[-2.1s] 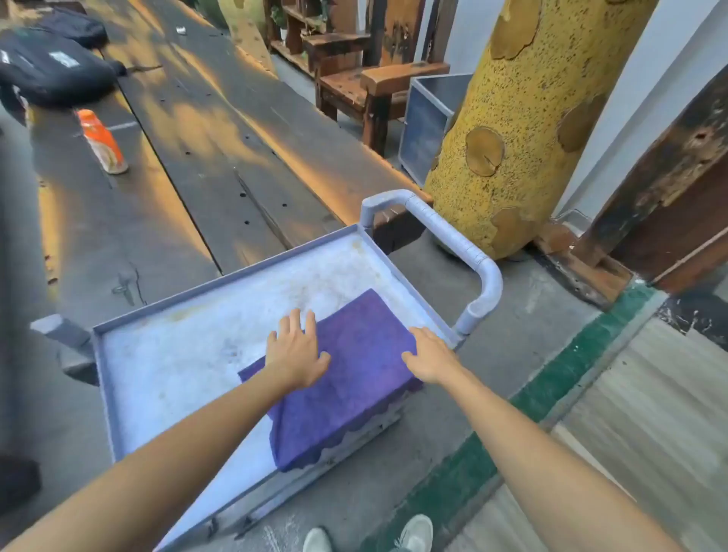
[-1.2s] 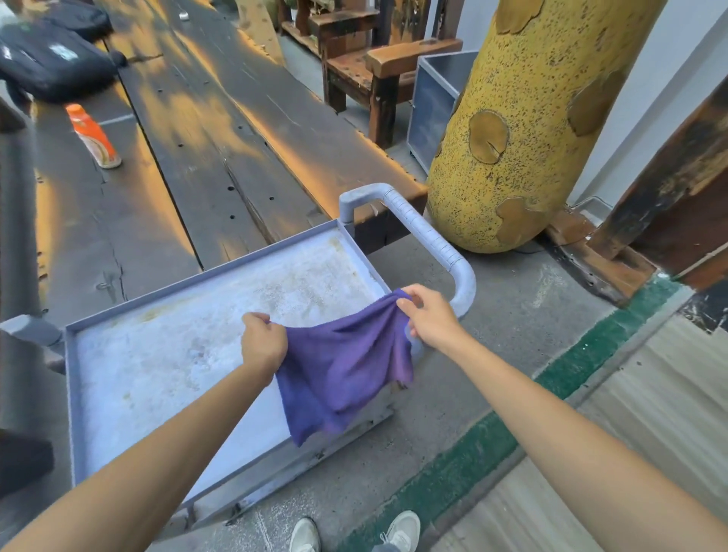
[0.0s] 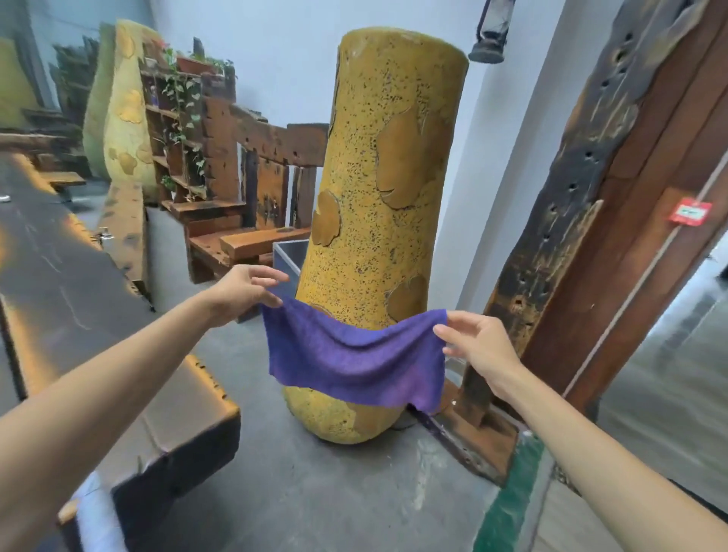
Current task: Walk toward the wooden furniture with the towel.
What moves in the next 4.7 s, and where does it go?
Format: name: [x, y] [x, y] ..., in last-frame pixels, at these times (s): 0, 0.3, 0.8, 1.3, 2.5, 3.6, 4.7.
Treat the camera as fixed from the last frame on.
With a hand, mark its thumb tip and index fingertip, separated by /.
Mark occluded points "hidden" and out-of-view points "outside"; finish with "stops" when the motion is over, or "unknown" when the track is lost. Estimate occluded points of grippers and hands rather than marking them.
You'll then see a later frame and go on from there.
purple towel: [356, 362] [354, 302] [284, 232] [231, 188] [188, 146] [195, 125] [236, 105]
left hand: [278, 305]/[288, 286] [276, 269]/[280, 271] [213, 204]/[221, 209] [174, 165]/[178, 169] [153, 133]/[157, 134] [191, 136]/[193, 134] [236, 78]/[234, 83]
right hand: [438, 329]/[435, 320] [426, 266]/[420, 263] [329, 185]/[328, 175] [271, 170]/[272, 154] [215, 129]/[211, 124] [201, 110]/[199, 106] [244, 83]/[246, 87]

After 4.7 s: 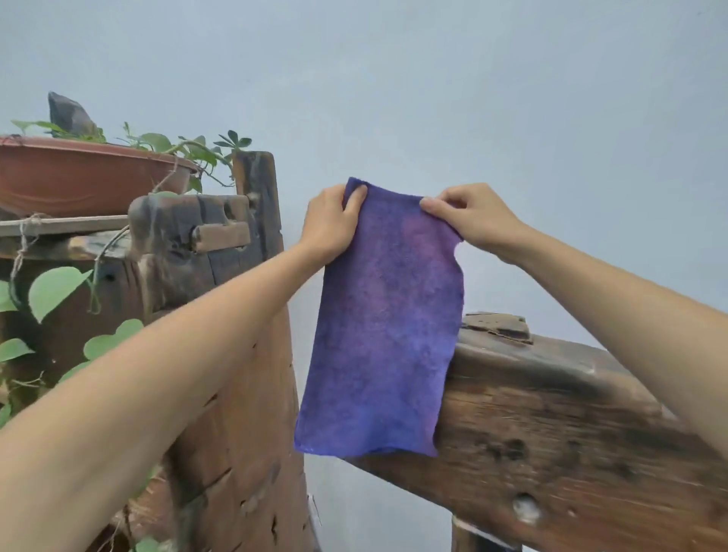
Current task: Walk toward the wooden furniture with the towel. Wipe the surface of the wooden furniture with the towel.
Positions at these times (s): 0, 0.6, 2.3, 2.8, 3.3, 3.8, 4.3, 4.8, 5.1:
purple towel: [384, 324] [395, 393] [369, 393] [356, 376] [382, 389] [393, 397] [496, 385] [449, 384] [502, 424]
left hand: [359, 187]/[352, 214] [348, 288]/[372, 314] [339, 314]/[355, 319] unknown
right hand: [425, 203]/[428, 219] [344, 324]/[364, 303] [333, 314]/[353, 295] [306, 314]/[325, 321] [353, 314]/[379, 301] [373, 307]/[384, 300] [462, 304]/[469, 315] [429, 301]/[432, 317] [494, 344]/[502, 321]

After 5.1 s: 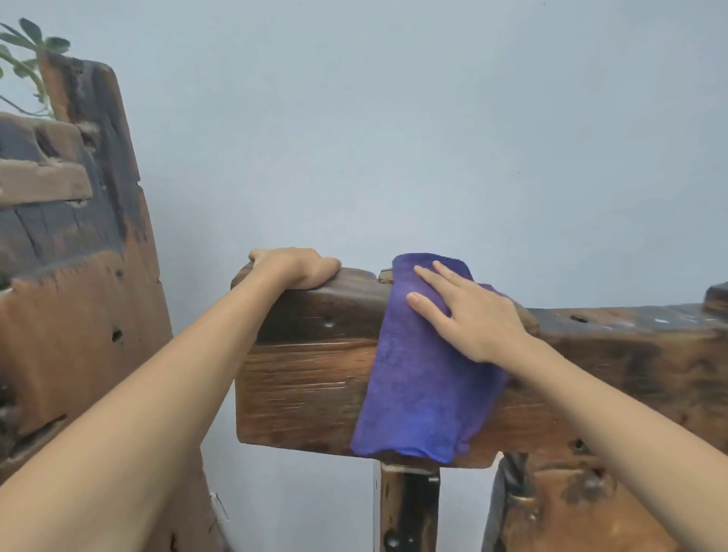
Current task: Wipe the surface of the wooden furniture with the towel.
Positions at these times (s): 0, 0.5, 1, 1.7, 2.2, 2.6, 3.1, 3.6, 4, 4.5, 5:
purple towel: [427, 366] [450, 371] [450, 371] [410, 362] [460, 366] [480, 352] [488, 350] [515, 362] [525, 361] [551, 373] [555, 372]
left hand: [330, 261]/[311, 273] [388, 255]/[353, 281] [379, 237]/[353, 281] [381, 235]/[352, 278] [388, 256]/[355, 270] [379, 267]/[355, 279] [444, 264]/[409, 273] [451, 271]/[437, 280] [448, 265]/[431, 272] stops
right hand: [418, 292]/[417, 272] [457, 280]/[452, 304] [443, 290]/[446, 293] [401, 278]/[399, 273] [456, 270]/[468, 294] [449, 275]/[447, 285] [444, 270]/[447, 289] [483, 272]/[469, 282] [505, 285]/[487, 300] [523, 305]/[507, 322] [524, 284]/[516, 297]

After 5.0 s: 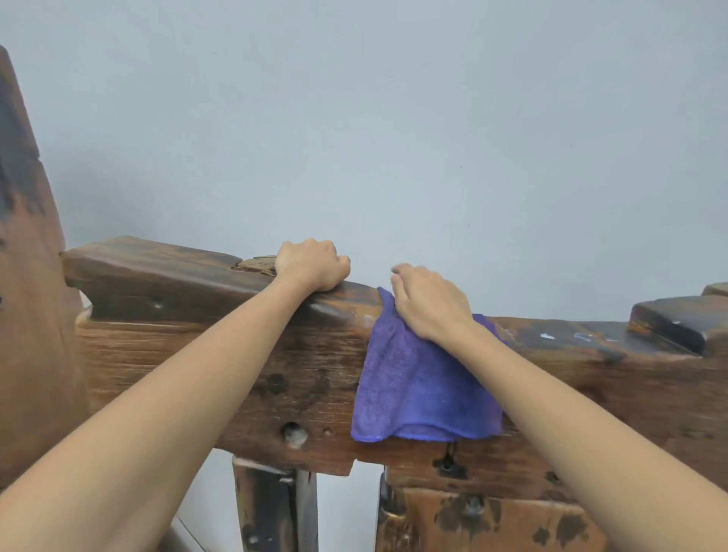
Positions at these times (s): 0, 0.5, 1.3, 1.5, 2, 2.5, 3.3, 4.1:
purple towel: [419, 381] [433, 373] [424, 364] [452, 405] [466, 377] [480, 376] [519, 392] [594, 392]
left hand: [336, 255]/[324, 266] [337, 256]/[325, 265] [367, 275]/[351, 286] [369, 273]/[349, 281] [396, 290]/[387, 298] [410, 296]/[393, 305] [450, 302]/[438, 321] [463, 307]/[451, 317]
right hand: [396, 281]/[398, 296] [378, 373]/[385, 354] [387, 280]/[387, 300] [413, 325]/[412, 318] [426, 305]/[425, 311] [443, 300]/[448, 313] [487, 310]/[480, 319] [548, 314]/[546, 316]

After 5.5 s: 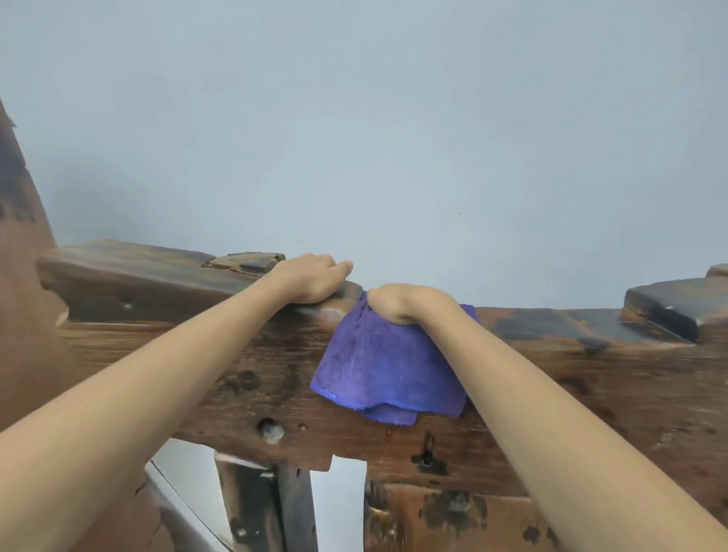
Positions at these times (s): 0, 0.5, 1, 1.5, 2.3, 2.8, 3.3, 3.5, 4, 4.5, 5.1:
purple towel: [392, 362] [398, 374] [443, 380] [576, 401] [595, 395] [597, 413] [603, 408] [606, 409] [630, 401] [650, 251] outside
left hand: [347, 262]/[326, 288] [365, 259]/[332, 287] [359, 277]/[341, 292] [403, 294]/[395, 302] [444, 297]/[425, 316] [446, 288]/[431, 309] [657, 315]/[641, 302] [635, 313]/[631, 304] [559, 308]/[519, 308] [586, 225]/[587, 273] [695, 210]/[660, 196]
right hand: [378, 298]/[370, 314] [374, 298]/[366, 309] [422, 303]/[419, 300] [567, 322]/[563, 306] [564, 312]/[560, 314] [582, 327]/[573, 314] [678, 397]/[699, 383] [660, 382]/[662, 404] [672, 354]/[635, 353] [658, 189]/[658, 207] outside

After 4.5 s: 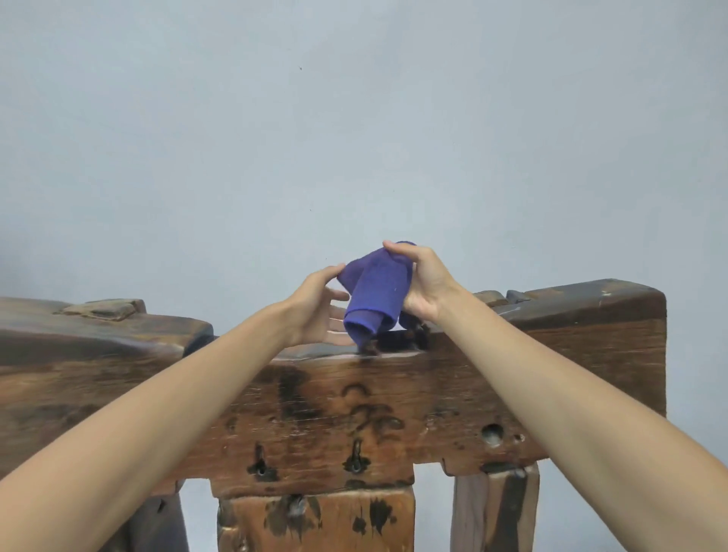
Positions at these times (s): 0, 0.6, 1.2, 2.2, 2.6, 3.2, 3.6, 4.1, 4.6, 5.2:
purple towel: [379, 289] [450, 284] [466, 355] [525, 341] [500, 366] [477, 366] [575, 331] [644, 327] [610, 332] [525, 340]
left hand: [349, 272]/[364, 305] [412, 261]/[402, 251] [390, 306]/[384, 317] [388, 327]/[374, 345] [388, 326]/[373, 344] [406, 314]/[393, 331] [405, 322]/[386, 343] [399, 322]/[383, 343] [404, 321]/[392, 341] [403, 321]/[392, 341]
right hand: [381, 249]/[376, 261] [467, 268]/[461, 276] [477, 290]/[484, 293] [468, 291]/[470, 291] [446, 316]/[443, 303] [415, 307]/[412, 311] [516, 284]/[517, 291] [603, 277]/[590, 288] [547, 285]/[542, 306] [475, 287]/[479, 302]

